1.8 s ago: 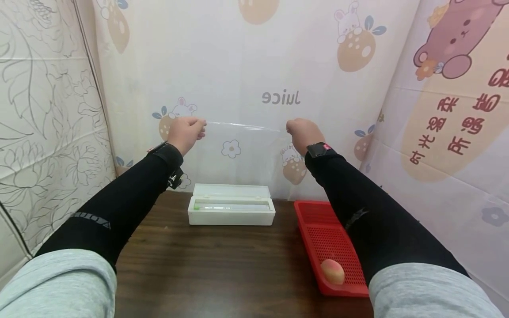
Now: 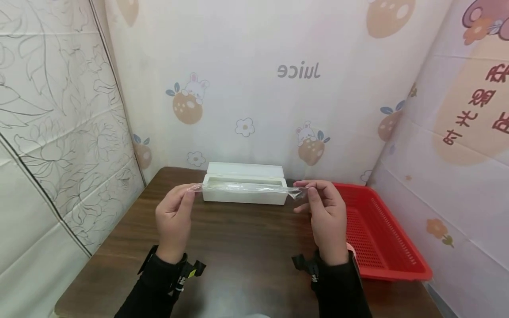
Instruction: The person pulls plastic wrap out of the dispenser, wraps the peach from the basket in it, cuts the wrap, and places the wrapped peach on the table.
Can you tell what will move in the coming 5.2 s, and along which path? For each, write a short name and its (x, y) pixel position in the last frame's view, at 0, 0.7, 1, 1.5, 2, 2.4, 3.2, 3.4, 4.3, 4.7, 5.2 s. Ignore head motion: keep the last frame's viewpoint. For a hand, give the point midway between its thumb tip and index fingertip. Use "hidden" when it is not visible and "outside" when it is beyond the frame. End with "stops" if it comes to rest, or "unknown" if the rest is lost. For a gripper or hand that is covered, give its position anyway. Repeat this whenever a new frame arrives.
clear plastic wrap sheet: (246, 187) (243, 194) (242, 199) (239, 226) (239, 239) stops
left hand: (202, 189) (198, 201) (197, 211) (196, 239) (213, 266) (212, 263) (199, 294) (198, 294) (218, 185) (219, 182) (213, 182)
right hand: (315, 187) (314, 200) (313, 207) (295, 248) (274, 294) (276, 304) (280, 305) (285, 307) (287, 292) (285, 292) (280, 299)

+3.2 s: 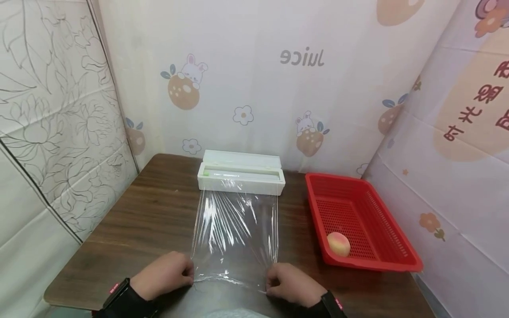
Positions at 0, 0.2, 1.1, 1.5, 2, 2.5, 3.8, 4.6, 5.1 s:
left hand: (195, 285) (194, 285) (215, 175) (216, 172) (210, 171) unknown
right hand: (277, 297) (281, 298) (284, 283) (282, 284) (277, 290) (282, 292) (286, 296) stops

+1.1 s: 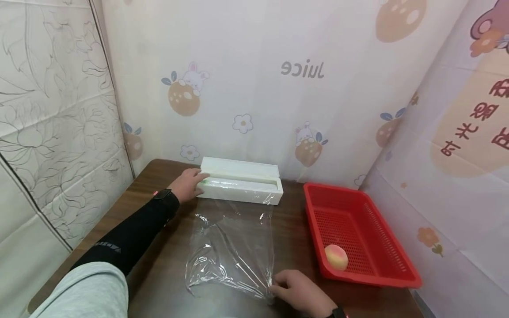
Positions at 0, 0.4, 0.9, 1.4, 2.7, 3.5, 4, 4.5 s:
right hand: (280, 296) (278, 296) (272, 303) (278, 305) (281, 309) (281, 309) (280, 309) (286, 279)

